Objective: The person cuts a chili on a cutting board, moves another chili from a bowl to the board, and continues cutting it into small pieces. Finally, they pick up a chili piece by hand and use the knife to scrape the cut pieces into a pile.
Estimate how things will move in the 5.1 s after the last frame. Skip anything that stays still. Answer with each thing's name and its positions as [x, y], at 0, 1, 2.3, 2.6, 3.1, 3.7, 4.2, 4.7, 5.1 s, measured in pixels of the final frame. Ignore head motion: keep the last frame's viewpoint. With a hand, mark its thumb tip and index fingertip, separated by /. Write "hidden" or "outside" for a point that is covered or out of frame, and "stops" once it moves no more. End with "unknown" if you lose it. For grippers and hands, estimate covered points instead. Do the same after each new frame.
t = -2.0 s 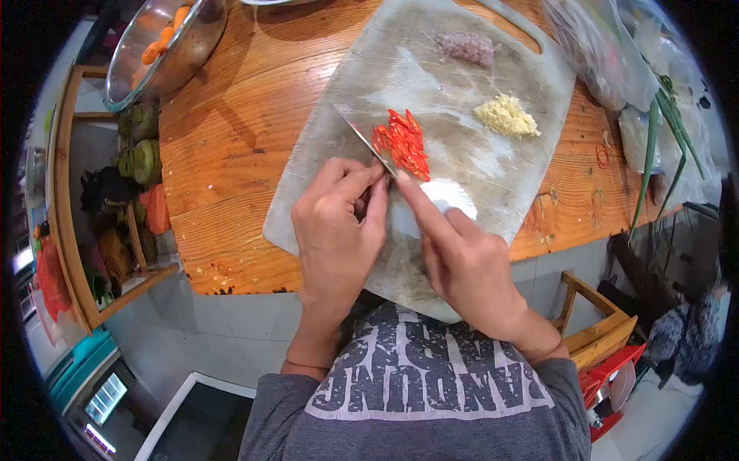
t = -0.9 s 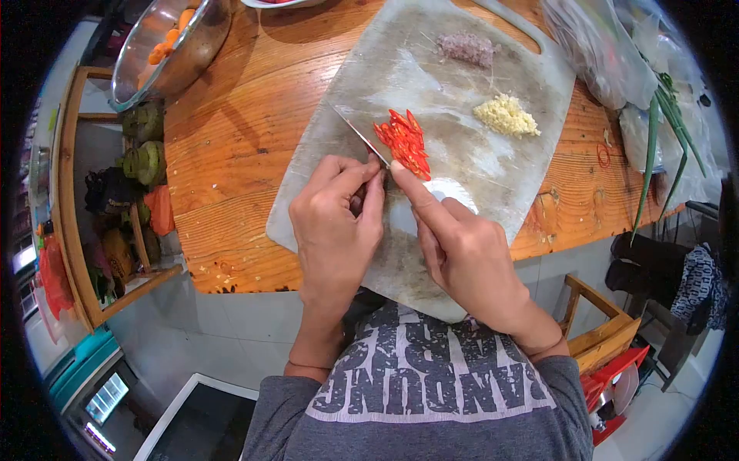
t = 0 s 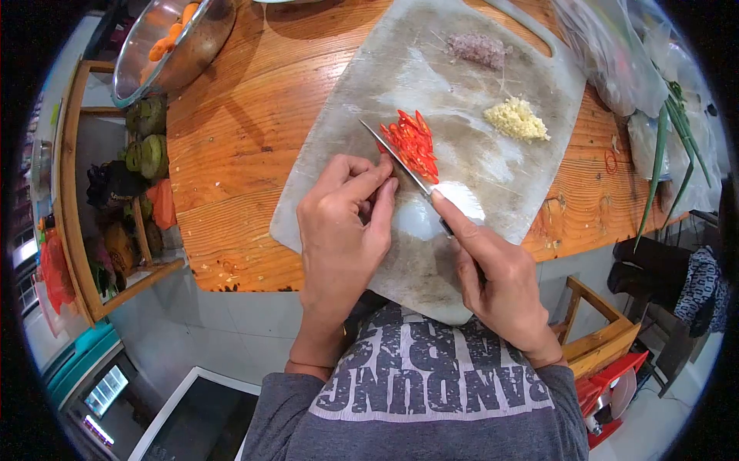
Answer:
black-handled kitchen knife: [420, 187] [420, 183] [416, 187] [401, 180] [410, 190] [425, 199] [395, 171] [427, 188] [409, 182]
right hand: [454, 253]/[438, 193] [460, 247]/[441, 190] [448, 253]/[432, 192] [443, 246]/[415, 192] [440, 248]/[423, 195] [460, 258]/[444, 203] [429, 240]/[408, 180] [466, 251]/[444, 194] [439, 250]/[422, 188]

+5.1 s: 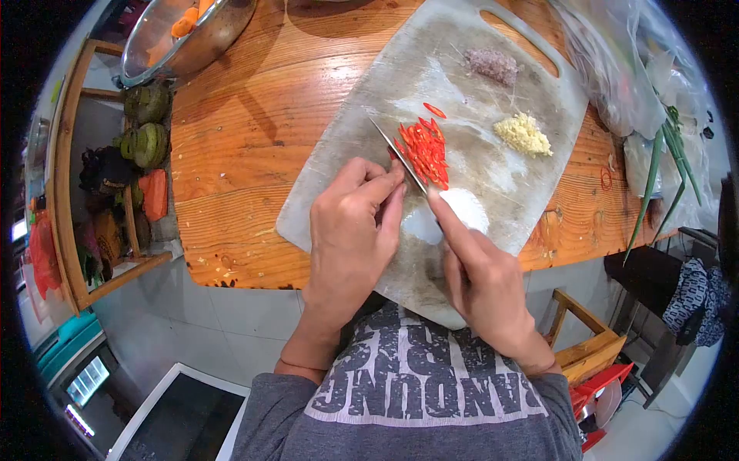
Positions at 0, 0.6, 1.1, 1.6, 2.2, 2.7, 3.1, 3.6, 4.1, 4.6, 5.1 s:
black-handled kitchen knife: [421, 187] [441, 192] [411, 172] [433, 189] [410, 168] [436, 190] [415, 181] [438, 210] [430, 200] [408, 172] [435, 202]
right hand: [445, 254]/[435, 193] [468, 254]/[458, 195] [434, 241]/[423, 179] [459, 249]/[447, 191] [435, 231]/[423, 172] [466, 254]/[454, 195] [448, 245]/[428, 188] [467, 265]/[457, 208] [457, 260]/[447, 202] [436, 234]/[420, 176] [465, 258]/[453, 203]

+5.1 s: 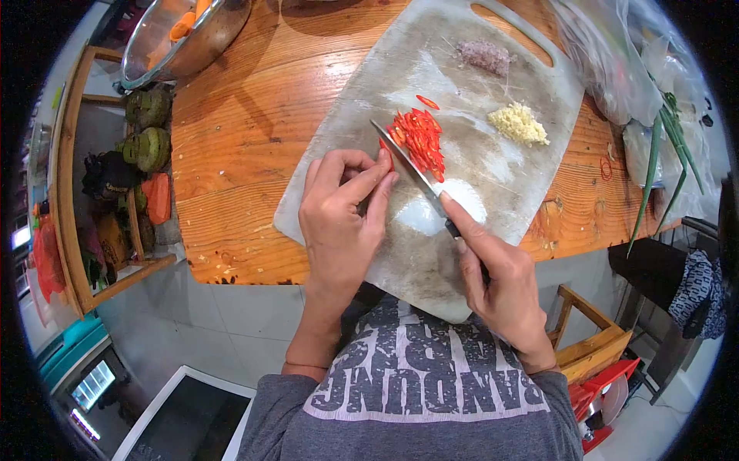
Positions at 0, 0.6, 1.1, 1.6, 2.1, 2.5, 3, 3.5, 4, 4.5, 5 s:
black-handled kitchen knife: [430, 192] [414, 179] [432, 202] [425, 197] [430, 206] [434, 203] [406, 176] [443, 216] [432, 208] [424, 198] [436, 206]
right hand: [463, 249]/[447, 192] [447, 245]/[425, 189] [465, 255]/[451, 200] [454, 259]/[441, 198] [458, 260]/[444, 206] [468, 259]/[451, 203] [434, 239]/[419, 178] [477, 268]/[462, 217] [468, 261]/[446, 216] [451, 253]/[440, 199] [469, 260]/[453, 205]

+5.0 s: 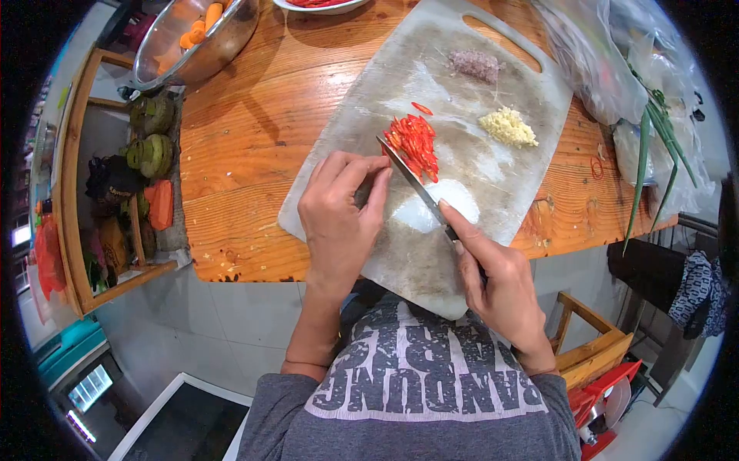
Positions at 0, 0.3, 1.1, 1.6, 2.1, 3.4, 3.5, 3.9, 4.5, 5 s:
black-handled kitchen knife: [431, 204] [434, 201] [414, 193] [426, 207] [418, 199] [483, 185] [483, 163] [482, 177] [478, 167] [566, 152]
left hand: [384, 173]/[381, 160] [382, 174]/[382, 160] [379, 174]/[376, 167] [382, 177]/[377, 172] [381, 179]/[376, 176] [390, 160]/[385, 155] [391, 163]/[388, 157] [346, 152]/[342, 131] [296, 87]/[303, 72] outside
right hand: [463, 256]/[446, 202] [463, 255]/[448, 199] [449, 255]/[428, 202] [460, 265]/[443, 207] [445, 258]/[432, 204] [506, 224]/[495, 185] [503, 210]/[494, 167] [504, 222]/[500, 177] [498, 209]/[500, 194] [541, 182]/[546, 175]

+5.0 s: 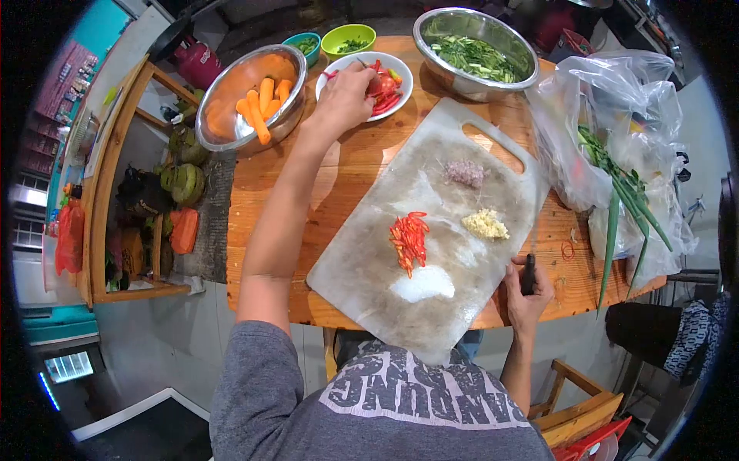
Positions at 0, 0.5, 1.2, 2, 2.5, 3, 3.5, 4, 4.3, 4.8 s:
black-handled kitchen knife: [531, 242] [527, 238] [530, 236] [526, 234] [526, 234] [524, 234] [523, 235] [525, 233] [506, 238] [399, 290]
dark green chili pepper: hidden hidden hidden hidden hidden [359, 63] [350, 53] [359, 47] [324, 169] [354, 249]
left hand: [371, 95]/[374, 80] [354, 76]/[362, 66] [353, 67]/[355, 55] [371, 69]/[344, 69] [373, 76]/[352, 72] [352, 52]/[352, 53] [344, 34]/[346, 37] [348, 48]/[354, 52] [315, 176]/[326, 157] [353, 263]/[349, 250]
right hand: [508, 266]/[513, 261] [510, 263]/[510, 260] [511, 261]/[510, 259] [509, 260]/[508, 260] [509, 261]/[508, 259] [507, 263]/[507, 260] [505, 263]/[504, 261] [509, 262]/[519, 249] [500, 272]/[516, 251] [421, 325]/[412, 294]

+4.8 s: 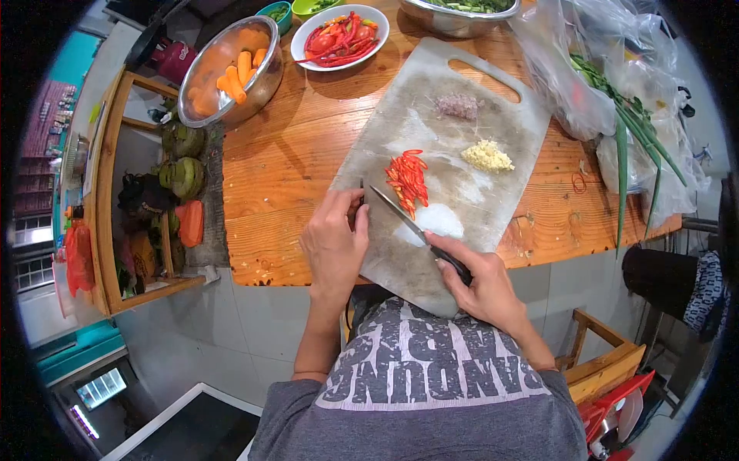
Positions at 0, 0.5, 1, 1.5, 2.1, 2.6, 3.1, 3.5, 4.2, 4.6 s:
black-handled kitchen knife: [416, 229] [420, 210] [417, 219] [415, 214] [424, 217] [410, 207] [417, 210] [405, 195] [416, 208] [414, 203]
dark green chili pepper: [361, 194] [389, 198] [393, 204] [393, 202] [395, 200] [398, 205] [396, 201] stops
left hand: [363, 208]/[357, 195] [393, 215]/[392, 191] [397, 217]/[395, 191] [395, 216]/[396, 193] [397, 215]/[397, 190] [398, 214]/[399, 192] [399, 216]/[396, 190] [397, 218]/[396, 189] [397, 212]/[395, 188] [397, 211]/[396, 189]
right hand: [444, 265]/[430, 231] [444, 254]/[432, 217] [443, 266]/[429, 227] [439, 264]/[423, 221] [449, 262]/[436, 219] [435, 258]/[420, 213] [442, 256]/[428, 213] [431, 240]/[416, 198] [441, 254]/[429, 210] [436, 250]/[425, 205]

